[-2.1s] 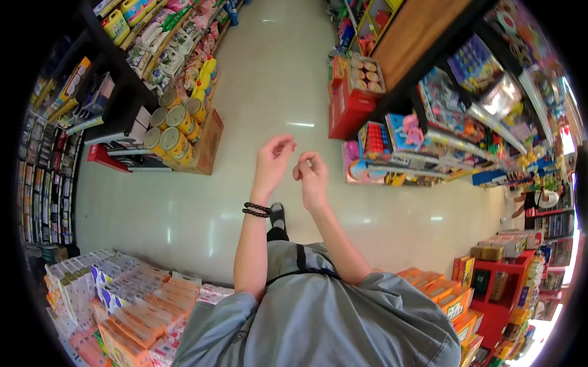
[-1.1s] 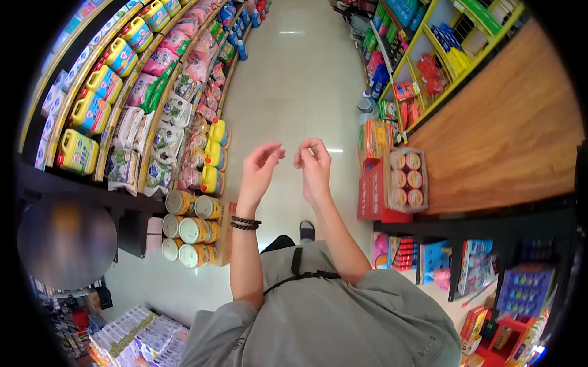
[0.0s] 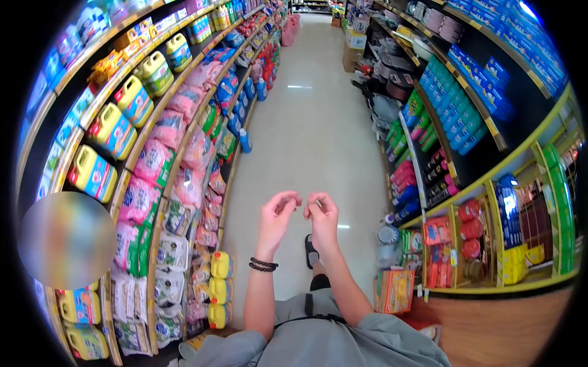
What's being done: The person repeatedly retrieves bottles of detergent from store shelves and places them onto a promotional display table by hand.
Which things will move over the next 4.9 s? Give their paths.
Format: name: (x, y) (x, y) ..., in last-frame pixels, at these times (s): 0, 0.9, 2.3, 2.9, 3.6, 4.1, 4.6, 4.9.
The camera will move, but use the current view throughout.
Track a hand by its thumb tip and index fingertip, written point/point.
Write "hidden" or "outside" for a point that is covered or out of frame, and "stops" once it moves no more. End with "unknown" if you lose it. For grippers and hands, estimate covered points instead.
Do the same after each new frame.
yellow detergent bottle with red cap and blue label: hidden (196, 33) (196, 33) (196, 33) (202, 29) (213, 25) (245, 22) (256, 30)
left hand: (293, 201)/(297, 194) (285, 63)/(287, 62) (239, 29)/(239, 29) (204, 27)/(201, 27) (203, 29)/(200, 30) (216, 24)/(211, 26) (252, 15)/(245, 20) (262, 23)/(261, 29)
right hand: (309, 200)/(312, 201) (289, 69)/(290, 68) (246, 36)/(244, 36) (218, 25)/(213, 29) (204, 34)/(201, 36) (217, 24)/(207, 30) (239, 25)/(232, 33) (245, 32)/(241, 41)

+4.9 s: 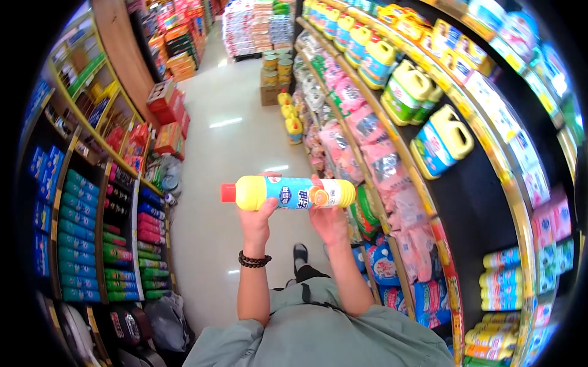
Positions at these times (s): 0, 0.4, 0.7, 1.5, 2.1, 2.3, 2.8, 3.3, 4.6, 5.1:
yellow detergent bottle with red cap and blue label: (289, 193) (245, 108) (242, 86) (219, 39) (217, 32) (217, 22) (214, 22) (208, 11) (202, 8) (198, 6)
left hand: (274, 197)/(264, 173) (235, 109)/(227, 103) (234, 87)/(224, 85) (214, 44)/(210, 45) (212, 33)/(212, 35) (213, 24)/(213, 26) (210, 23)/(210, 25) (205, 14)/(206, 15) (199, 11)/(198, 13) (196, 8)/(196, 9)
right hand: (336, 206)/(321, 177) (281, 120)/(269, 108) (275, 97)/(262, 89) (235, 40)/(235, 39) (231, 36)/(229, 37) (228, 24)/(225, 25) (224, 27)/(223, 28) (214, 14)/(213, 14) (207, 9)/(206, 11) (203, 8)/(203, 9)

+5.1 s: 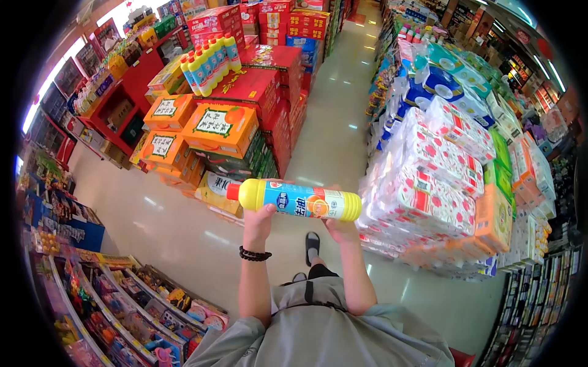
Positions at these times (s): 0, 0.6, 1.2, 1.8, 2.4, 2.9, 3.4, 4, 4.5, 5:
yellow detergent bottle with red cap and blue label: (295, 199) (287, 82) (253, 48) (235, 47) (226, 58) (223, 56) (225, 56) (225, 56) (225, 56) hidden
left hand: (274, 204)/(274, 179) (268, 83)/(262, 83) (256, 48)/(246, 47) (243, 45)/(231, 45) (234, 69)/(228, 72) (232, 68)/(226, 70) (232, 76)/(226, 76) (237, 147)/(231, 155) (255, 234)/(251, 244) (234, 346)/(232, 353)
right hand: (329, 223)/(324, 192) (305, 104)/(301, 97) (264, 75)/(262, 71) (242, 72)/(241, 68) (238, 73)/(235, 66) (239, 69)/(237, 67) (235, 71)/(234, 70) (241, 148)/(236, 149) (248, 235)/(241, 240) (218, 344)/(210, 353)

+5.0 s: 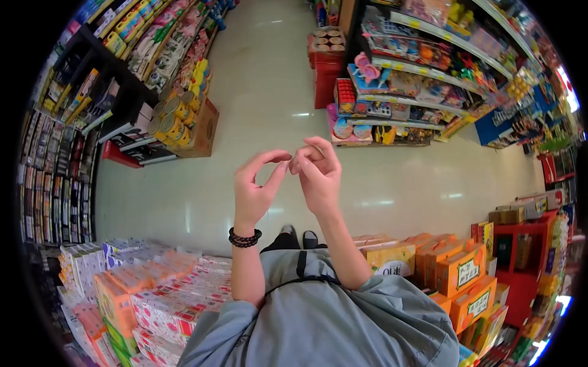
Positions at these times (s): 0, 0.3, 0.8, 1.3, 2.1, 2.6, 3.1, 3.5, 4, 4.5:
left hand: (284, 165)/(283, 155) (244, 103)/(239, 94) (204, 37)/(199, 31) (203, 13)/(200, 8) outside outside outside outside outside outside
right hand: (301, 160)/(306, 140) (255, 102)/(263, 79) (210, 39)/(212, 28) (207, 12)/(208, 7) outside outside outside outside outside outside

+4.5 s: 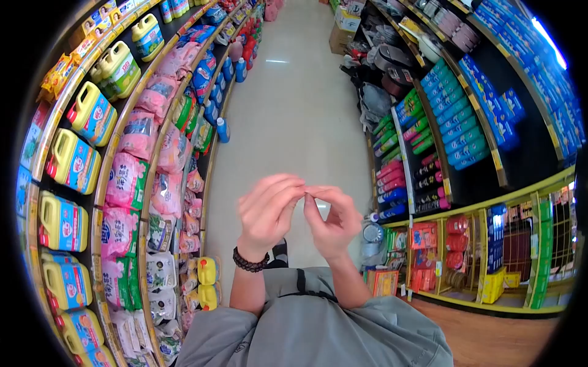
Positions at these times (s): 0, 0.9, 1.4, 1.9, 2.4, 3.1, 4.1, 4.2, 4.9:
yellow detergent bottle with red cap and blue label: (176, 6) (176, 6) (176, 6) (176, 6) (176, 6) (182, 6) (182, 18) (187, 22) (248, 28)
left hand: (298, 191)/(296, 189) (274, 44)/(273, 41) (268, 19)/(265, 15) (235, 3)/(235, 2) (211, 2)/(209, 2) outside (186, 0)/(175, 7) (191, 3)/(181, 8) (253, 12)/(246, 21)
right hand: (305, 198)/(316, 191) (281, 52)/(291, 42) (271, 19)/(280, 11) (252, 3)/outside outside (191, 1)/outside (195, 10)/(186, 12) (202, 14)/(188, 18) (232, 30)/(225, 32)

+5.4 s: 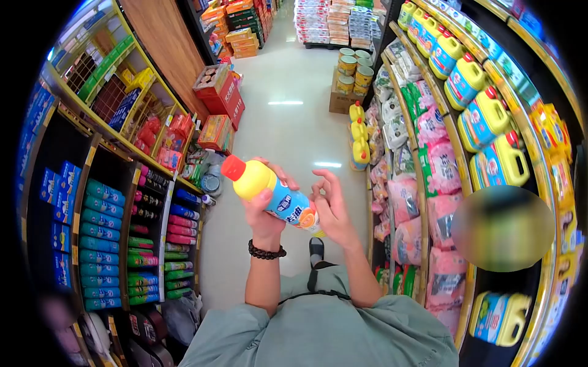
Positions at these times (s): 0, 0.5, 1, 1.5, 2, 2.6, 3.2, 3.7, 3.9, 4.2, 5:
yellow detergent bottle with red cap and blue label: (274, 196) (268, 98) (248, 40) (249, 23) (252, 4) outside outside stops
left hand: (266, 193)/(264, 160) (258, 87)/(258, 77) (240, 32)/(242, 30) (243, 17)/(243, 16) (247, 0)/outside outside outside outside stops
right hand: (316, 199)/(316, 174) (300, 104)/(304, 94) (278, 48)/(274, 46) (266, 26)/(265, 25) (266, 8)/(265, 7) outside outside outside outside outside outside

